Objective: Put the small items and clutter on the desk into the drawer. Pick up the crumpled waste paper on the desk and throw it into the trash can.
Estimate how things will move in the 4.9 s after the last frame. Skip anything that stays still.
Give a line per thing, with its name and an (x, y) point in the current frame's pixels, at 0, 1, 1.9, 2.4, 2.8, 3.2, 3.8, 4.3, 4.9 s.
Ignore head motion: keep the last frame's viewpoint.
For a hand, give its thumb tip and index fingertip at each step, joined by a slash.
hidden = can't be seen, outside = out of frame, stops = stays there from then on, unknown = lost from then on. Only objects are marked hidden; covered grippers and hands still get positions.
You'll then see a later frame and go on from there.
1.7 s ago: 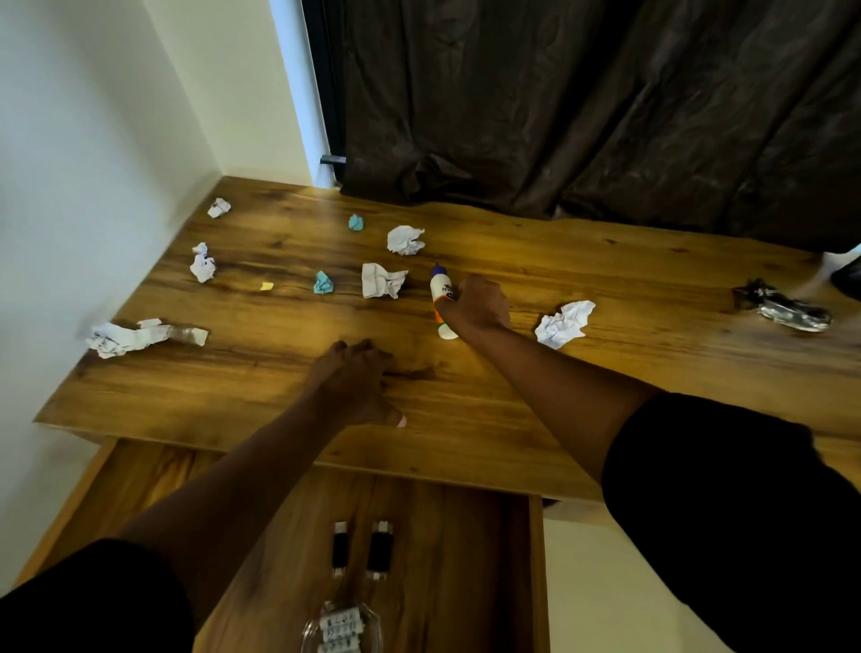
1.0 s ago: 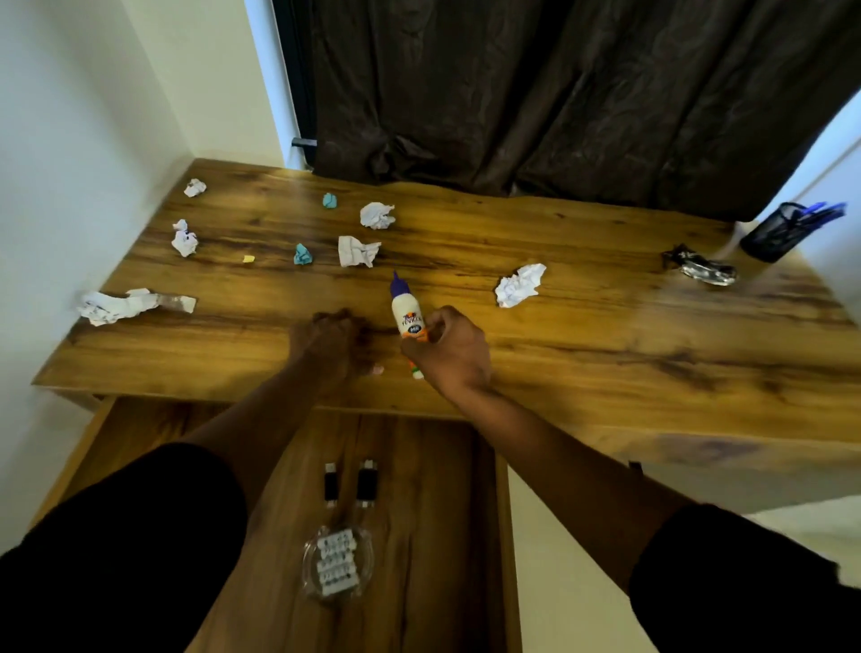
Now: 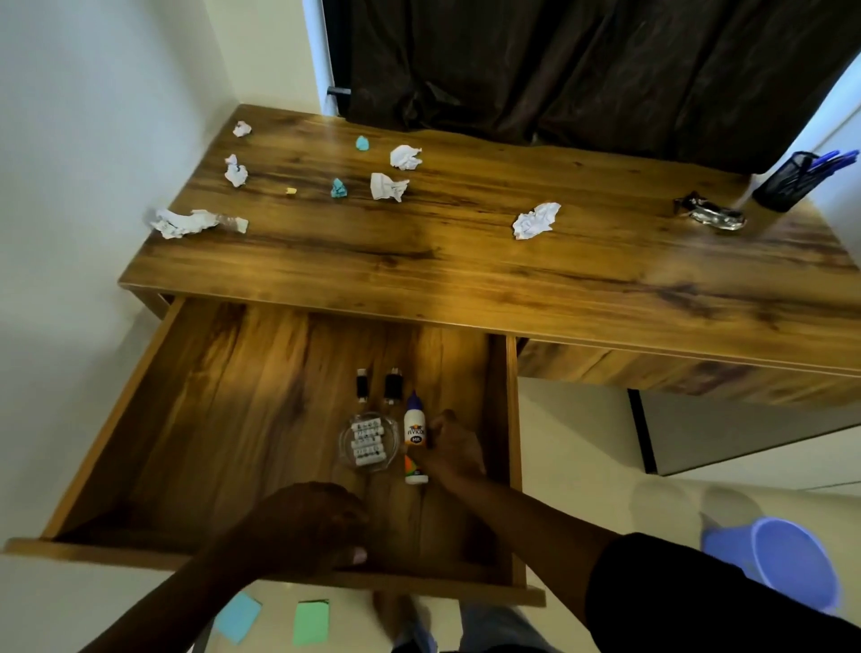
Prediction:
white glue bottle with blue cap: (414, 438) (427, 339) (427, 339) (427, 339) hidden hidden hidden hidden hidden
wooden desk drawer: (296, 438) (298, 429) (313, 372) (315, 353) (310, 345) (315, 338) (318, 323) (330, 322) (418, 316)
left hand: (370, 548)/(383, 519) (359, 572)/(373, 454) (383, 425)/(357, 344) (387, 358)/(383, 284) (388, 370)/(383, 285) (392, 351)/(391, 313) (403, 313)/(406, 298) (395, 302)/(386, 311) (504, 236)/(491, 241)
right hand: (406, 445)/(430, 427) (388, 561)/(383, 455) (411, 428)/(429, 320) (417, 394)/(443, 298) (418, 371)/(445, 295) (419, 359)/(447, 303) (418, 334)/(444, 292) (422, 325)/(436, 305) (545, 221)/(527, 202)

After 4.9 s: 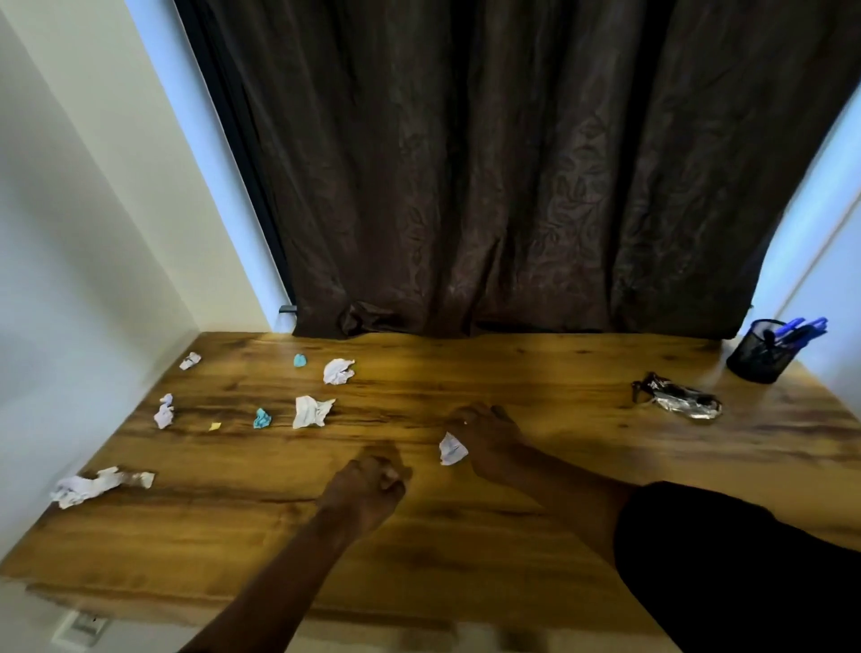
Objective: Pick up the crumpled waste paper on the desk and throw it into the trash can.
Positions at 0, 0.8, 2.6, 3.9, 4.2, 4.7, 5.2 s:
crumpled white paper wad: (455, 448) (429, 432) (253, 432) (267, 427) (251, 446) (206, 461) (225, 438)
crumpled lined white paper: (312, 412) (312, 412) (252, 415) hidden hidden hidden hidden
round crumpled white paper ball: (338, 370) (338, 370) (338, 370) (269, 411) (254, 425) hidden hidden
crumpled teal paper: (261, 419) (261, 419) (261, 419) (261, 419) (261, 419) (258, 420) (225, 406)
left hand: (408, 483)/(400, 483) (416, 403)/(456, 411) (237, 378)/(284, 376) (243, 381)/(287, 388) (250, 402)/(276, 411) (191, 417)/(208, 437) (197, 403)/(222, 410)
right hand: (464, 447)/(446, 422) (432, 432)/(441, 412) (254, 423)/(255, 417) (260, 416)/(261, 402) (239, 441)/(231, 423) (254, 422)/(248, 407) (223, 407)/(224, 398)

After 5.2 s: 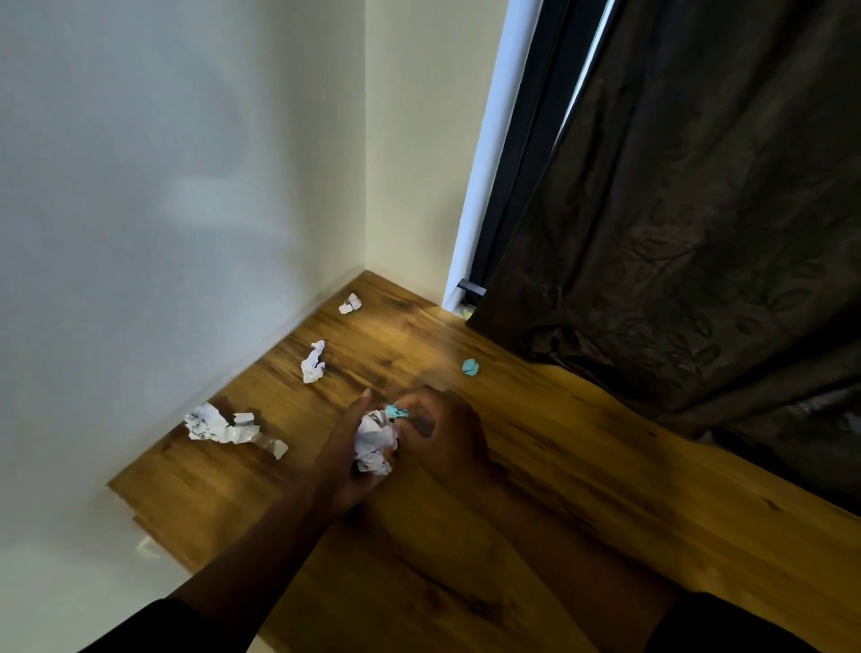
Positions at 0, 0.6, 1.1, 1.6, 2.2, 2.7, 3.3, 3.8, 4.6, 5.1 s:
crumpled white paper wad: (375, 443) (403, 439) (409, 434) (402, 443) (345, 479) (289, 492) (289, 499) (259, 552) (187, 572) (247, 506)
crumpled teal paper: (394, 412) (414, 421) (417, 419) hidden hidden hidden hidden hidden hidden hidden
small crumpled teal paper: (470, 366) (470, 366) (472, 375) (407, 419) (345, 451) (290, 471) (280, 485) (256, 496) (172, 541) hidden
twisted white paper piece: (313, 362) (313, 362) (313, 362) (313, 362) (313, 362) (311, 358) (276, 460) (255, 523) hidden hidden
long crumpled white paper strip: (226, 429) (226, 429) (226, 429) (226, 429) (226, 429) (226, 429) (226, 429) (226, 429) (222, 426) (270, 386)
left hand: (364, 392)/(384, 407) (421, 405)/(433, 414) (426, 393)/(426, 411) (406, 389)/(437, 413) (353, 412)/(369, 429) (293, 434)/(305, 469) (285, 428)/(316, 442) (258, 462)/(291, 479) (179, 504)/(198, 517) (234, 449)/(269, 446)
right hand: (396, 420)/(399, 405) (438, 412)/(426, 408) (476, 382)/(466, 367) (410, 428)/(410, 406) (358, 443)/(347, 439) (321, 391)/(304, 369) (287, 471)/(281, 455) (269, 539)/(251, 521) (251, 446)/(223, 436) (274, 409)/(271, 397)

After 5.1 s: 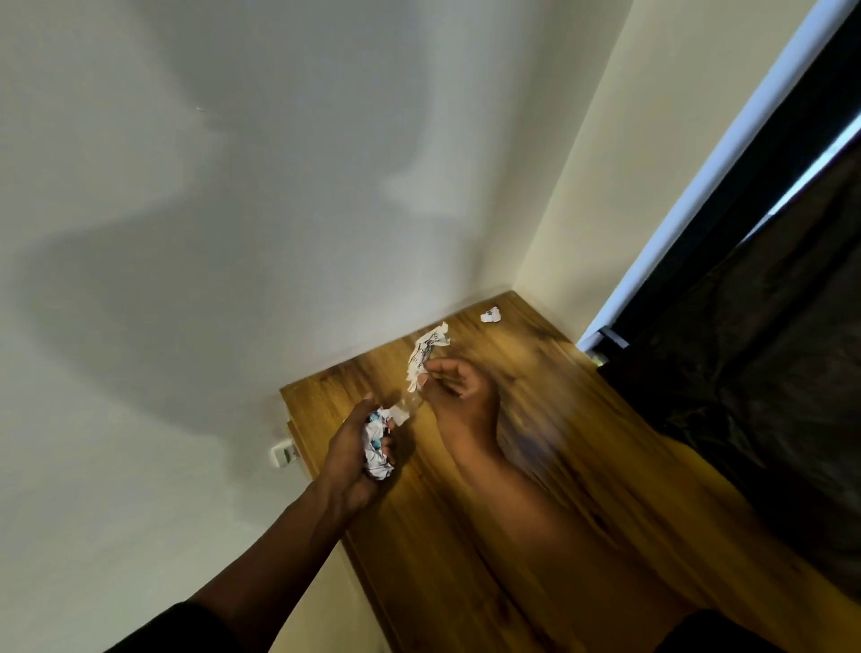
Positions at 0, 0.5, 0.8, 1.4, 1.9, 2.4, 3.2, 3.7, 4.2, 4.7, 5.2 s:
crumpled white paper wad: (378, 447) (430, 450) (439, 442) (430, 399) (418, 388) (422, 383) (434, 437) (419, 438) (444, 458) (589, 543) (677, 640)
long crumpled white paper strip: (424, 358) (426, 404) (440, 404) (430, 388) (410, 376) hidden hidden hidden hidden hidden hidden
small crumpled white paper: (490, 315) (490, 315) (490, 315) (490, 315) (490, 318) (462, 339) (438, 418) hidden hidden hidden hidden
tiny yellow paper scrap: (479, 411) (479, 411) (479, 411) (479, 411) (479, 411) (479, 411) (479, 411) (480, 411) (489, 437) hidden hidden
left hand: (384, 397)/(407, 407) (439, 391)/(448, 413) (441, 368)/(482, 397) (442, 366)/(442, 378) (429, 363)/(430, 367) (423, 341)/(437, 365) (445, 369)/(476, 403) (439, 404)/(443, 419) (471, 429)/(468, 442) (633, 515)/(619, 560) (705, 612)/(713, 627)
right hand: (425, 377)/(428, 366) (440, 430)/(429, 406) (445, 424)/(439, 411) (475, 374)/(465, 372) (501, 335)/(484, 313) (468, 343)/(459, 327) (438, 421)/(473, 362) (489, 420)/(480, 396) (500, 439)/(492, 437) (609, 544)/(605, 514) outside

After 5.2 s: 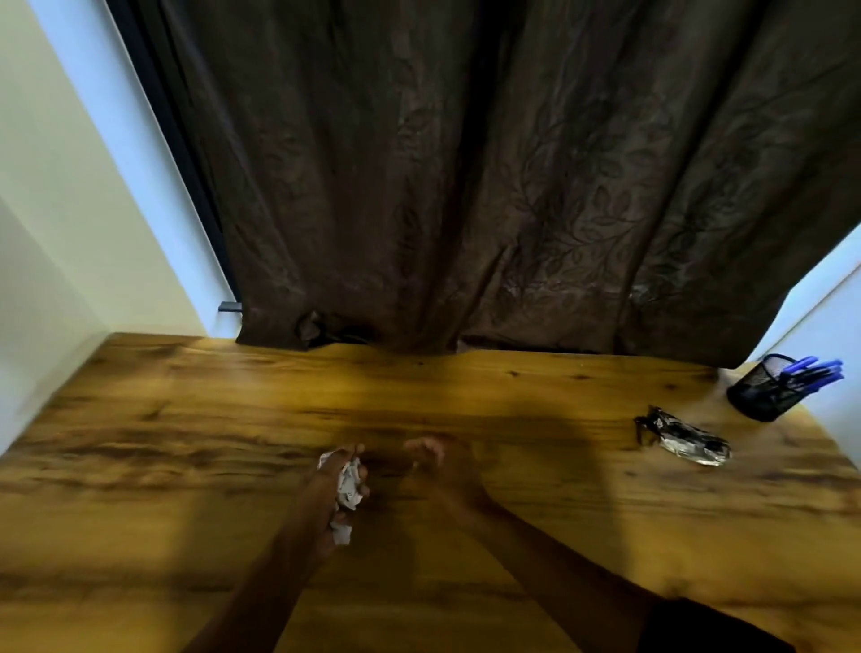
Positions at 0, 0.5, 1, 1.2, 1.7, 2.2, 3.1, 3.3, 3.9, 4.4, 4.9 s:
crumpled white paper wad: (348, 485) (394, 505) (486, 488) (527, 488) (564, 477) (567, 484) hidden hidden hidden hidden hidden
black and silver foil wrapper: (686, 439) (686, 439) (686, 439) (686, 439) (686, 439) (657, 423) (710, 480) (742, 527) outside outside outside
left hand: (351, 452)/(364, 454) (394, 472)/(402, 475) (496, 446)/(509, 460) (540, 449)/(556, 465) (577, 441)/(574, 448) (574, 444)/(574, 457) unknown
right hand: (414, 463)/(401, 447) (458, 480)/(449, 475) (503, 459)/(504, 457) (541, 456)/(535, 453) (653, 437)/(650, 420) (664, 433)/(680, 405) (723, 474)/(714, 483) (762, 527)/(785, 496) outside outside outside

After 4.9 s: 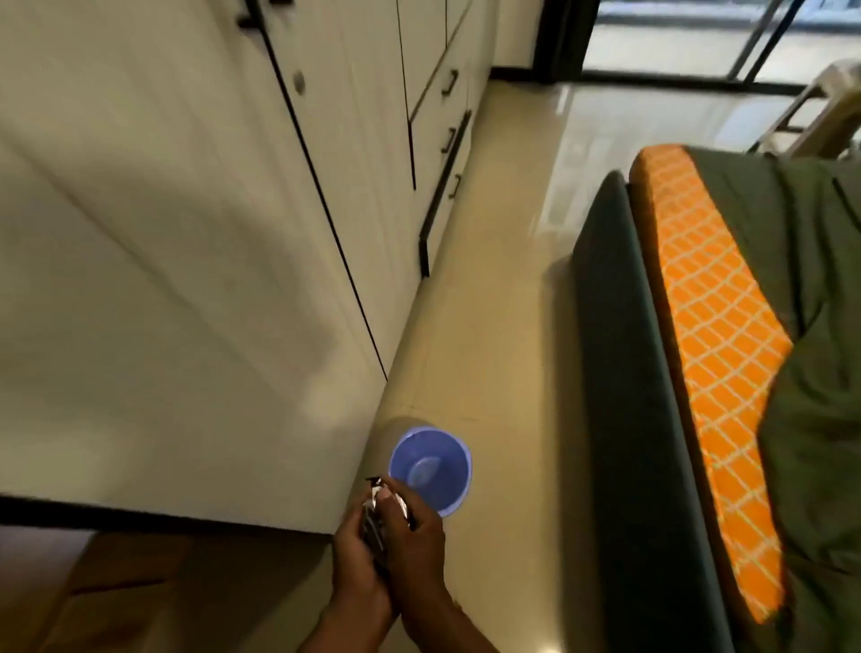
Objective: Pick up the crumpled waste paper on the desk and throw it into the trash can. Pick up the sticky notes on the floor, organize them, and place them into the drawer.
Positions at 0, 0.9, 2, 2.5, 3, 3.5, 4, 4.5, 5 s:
black and silver foil wrapper: (383, 512) (443, 486) hidden hidden hidden hidden hidden hidden hidden
left hand: (368, 492)/(400, 486) (414, 477)/(430, 474) (372, 472)/(393, 474) outside unknown
right hand: (378, 497)/(372, 484) (446, 469)/(433, 474) (402, 465)/(397, 471) outside unknown

